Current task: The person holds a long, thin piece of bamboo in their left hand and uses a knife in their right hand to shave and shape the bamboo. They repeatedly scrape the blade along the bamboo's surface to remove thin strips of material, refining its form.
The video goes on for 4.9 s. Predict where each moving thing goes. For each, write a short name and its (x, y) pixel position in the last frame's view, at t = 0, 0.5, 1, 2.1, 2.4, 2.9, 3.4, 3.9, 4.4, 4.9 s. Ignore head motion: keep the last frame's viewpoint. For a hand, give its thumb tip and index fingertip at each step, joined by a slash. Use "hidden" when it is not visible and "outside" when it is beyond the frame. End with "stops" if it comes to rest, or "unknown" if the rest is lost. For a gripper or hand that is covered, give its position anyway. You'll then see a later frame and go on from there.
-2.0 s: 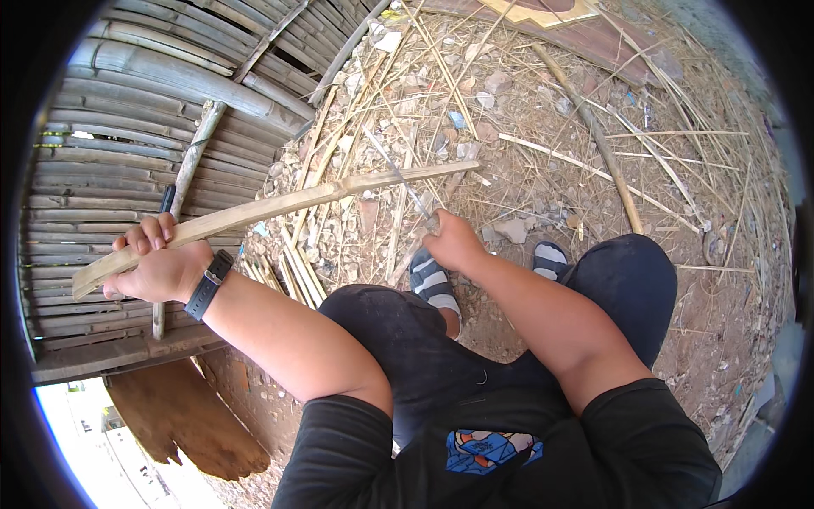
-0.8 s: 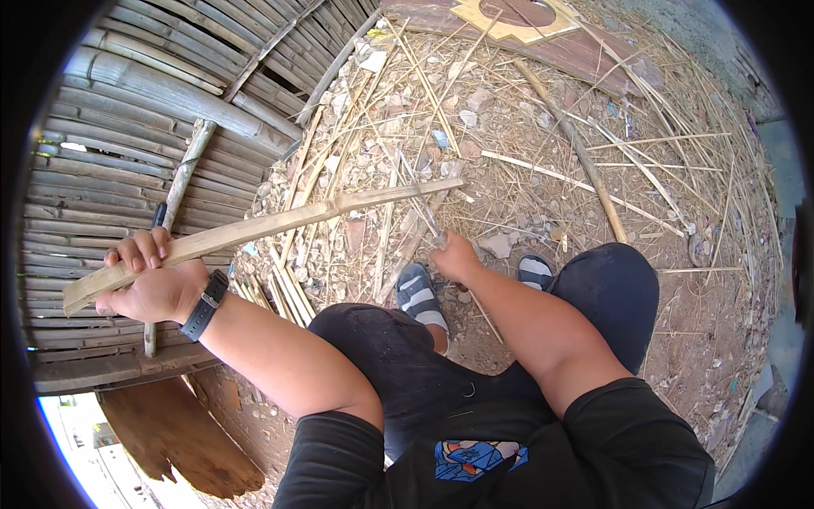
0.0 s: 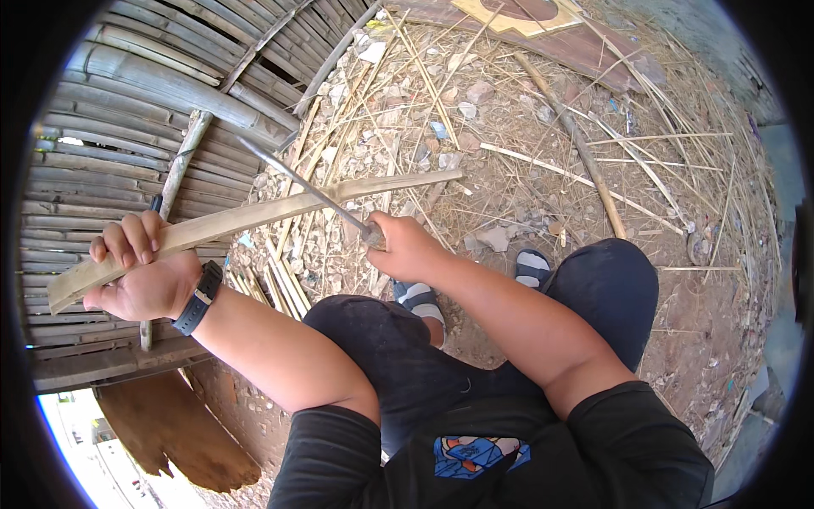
long flat bamboo strip: (261, 214) (259, 217) (266, 228) (265, 233) (265, 234) (266, 230) (260, 226) (263, 222) stops
long knife with wooden handle: (328, 201) (378, 178) (362, 187) (368, 181) (352, 187) (357, 181) (333, 200) (350, 200) (364, 192) (403, 191)
left hand: (83, 303)/(102, 254) (78, 310)/(101, 286) (78, 328)/(97, 303) (76, 338)/(104, 321) (76, 342)/(105, 322) (77, 333)/(102, 310) (74, 327)/(94, 288) (71, 319)/(93, 282) (69, 315)/(91, 268) (70, 315)/(92, 269)
right hand: (373, 253)/(374, 228) (423, 222)/(419, 199) (411, 233)/(405, 206) (411, 232)/(400, 206) (405, 232)/(393, 207) (398, 228)/(394, 196) (382, 245)/(385, 223) (387, 244)/(389, 226) (394, 242)/(398, 224) (415, 238)/(422, 226)

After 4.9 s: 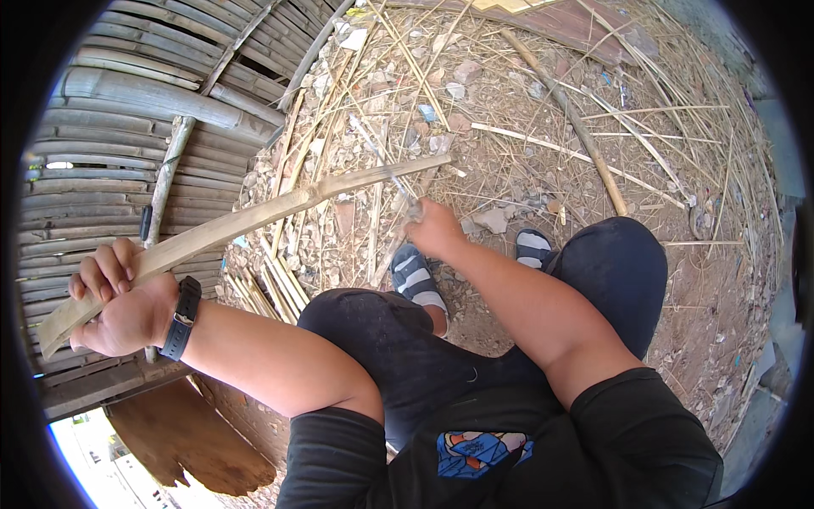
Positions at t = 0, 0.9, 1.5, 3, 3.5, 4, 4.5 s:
long flat bamboo strip: (248, 219) (242, 211) (252, 205) (250, 199) (256, 208) (251, 214) (243, 212)
long knife with wooden handle: (396, 177) (389, 108) (509, 23) (468, 45) (514, 36) (439, 60) (404, 95)
left hand: (67, 340)/(82, 291) (122, 474)/(121, 457) (129, 476)/(130, 468) (127, 479)/(127, 468) (130, 481)/(131, 472) (133, 488)/(134, 478) (135, 496)/(134, 484)
right hand: (411, 224)/(417, 211) (474, 145)/(464, 117) (536, 89)/(536, 69) (521, 100)/(519, 80) (546, 95)/(550, 78) (512, 101)/(505, 77) (492, 129)/(481, 106)

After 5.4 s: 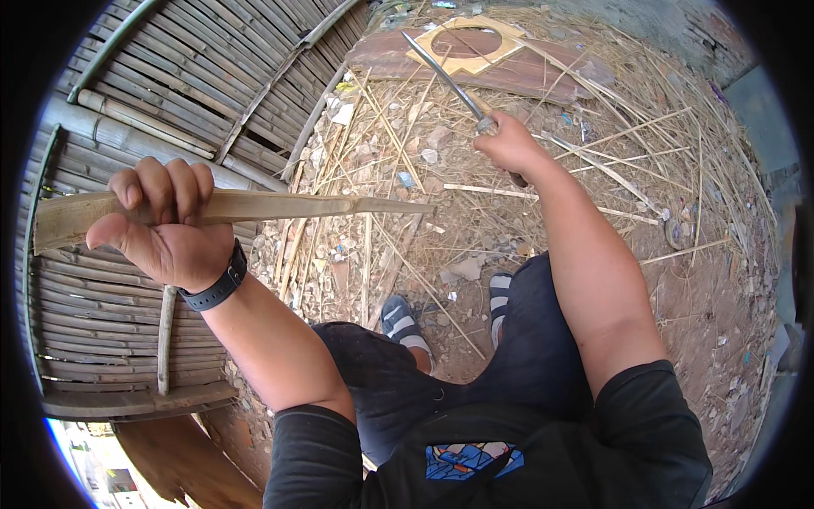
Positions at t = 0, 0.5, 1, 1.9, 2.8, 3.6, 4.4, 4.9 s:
long flat bamboo strip: (261, 205) (286, 179) (268, 94) (309, 93) (297, 111) (293, 115) (220, 164) (244, 196)
long knife with wooden handle: (460, 94) (457, 84) (503, 14) outside outside outside (348, 194) (326, 212)
left hand: (90, 254)/(139, 197) (90, 199)/(172, 139) (250, 22)/(274, 21) (303, 17)/outside (270, 61)/(266, 66) (268, 65)/(263, 76) (74, 142)/(136, 84) (54, 175)/(88, 158)
right hand: (477, 143)/(488, 121) (480, 139)/(485, 118) (485, 79)/(488, 67) (201, 57)/(259, 32) (228, 85)/(278, 25) (225, 91)/(272, 32) (357, 257)/(369, 232) (358, 279)/(367, 261)

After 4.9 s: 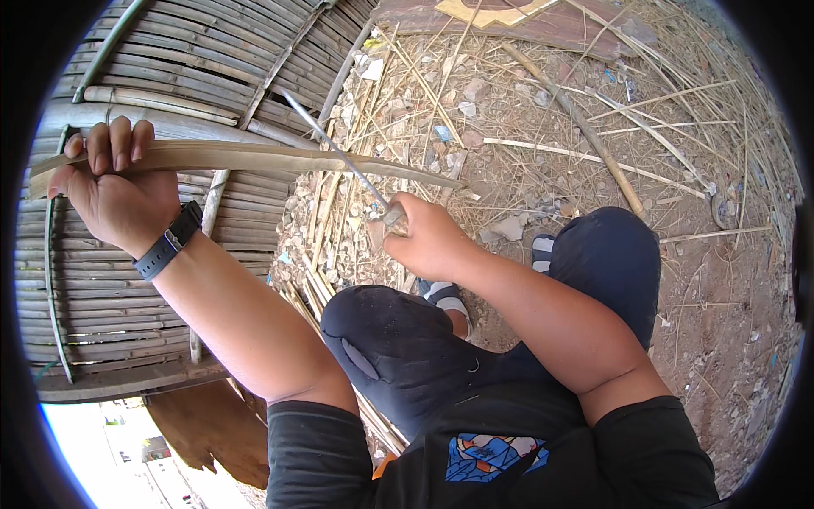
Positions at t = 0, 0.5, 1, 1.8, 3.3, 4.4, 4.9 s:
long flat bamboo strip: (254, 157) (253, 165) (261, 168) (261, 179) (262, 191) (265, 228) (265, 232)
long knife with wooden handle: (352, 168) (353, 176) (380, 182) (336, 189) (373, 191) (336, 227) (341, 233)
left hand: (48, 177)/(82, 150) (52, 180)/(85, 156) (73, 173)/(88, 150) (74, 195)/(86, 178) (66, 233)/(88, 211) (82, 278)/(95, 268) (94, 284)/(106, 267)
right hand: (389, 239)/(398, 219) (386, 244)/(391, 218) (396, 233)/(406, 221) (378, 248)/(381, 226) (395, 244)/(401, 228) (384, 268)/(386, 250) (393, 269)/(395, 254)

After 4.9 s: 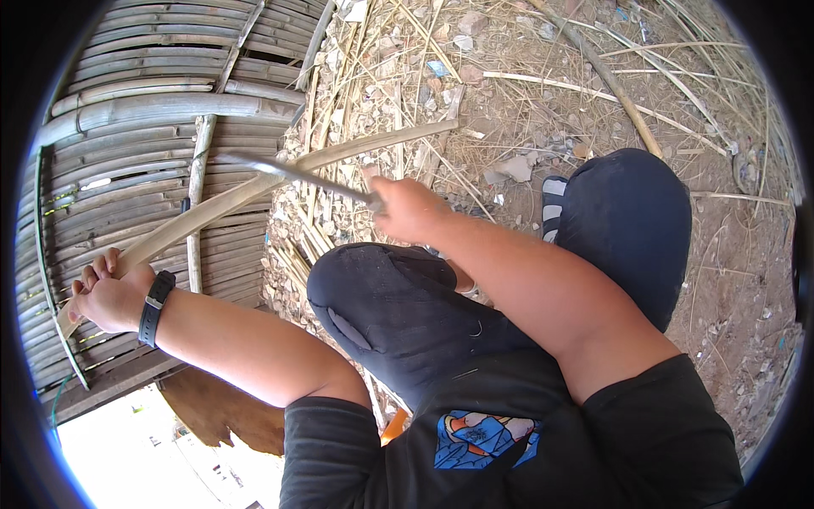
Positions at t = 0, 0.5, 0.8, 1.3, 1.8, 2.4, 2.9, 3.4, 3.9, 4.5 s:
long flat bamboo strip: (239, 195) (237, 200) (243, 198) (232, 208) (209, 223) (208, 224) (220, 222) (204, 227) (201, 203) (200, 194)
long knife with wooden handle: (324, 183) (316, 197) (386, 153) (356, 163) (335, 153) (352, 161) (351, 143) (313, 137) (306, 115) (304, 134)
left hand: (74, 295)/(82, 275) (78, 304)/(85, 278) (80, 301)/(87, 285) (76, 331)/(85, 296) (80, 335)/(85, 302) (84, 360)/(89, 338) (89, 368)/(98, 353) (82, 367)/(88, 350) (66, 337)/(68, 309) (59, 325)/(63, 292)
right hand: (386, 219)/(388, 201) (389, 217)/(387, 201) (413, 204)/(419, 191) (396, 208)/(399, 189) (391, 201)/(392, 180) (403, 201)/(401, 183) (392, 197)/(391, 167) (384, 173)/(383, 136) (373, 163)/(385, 137) (369, 178)/(374, 147)

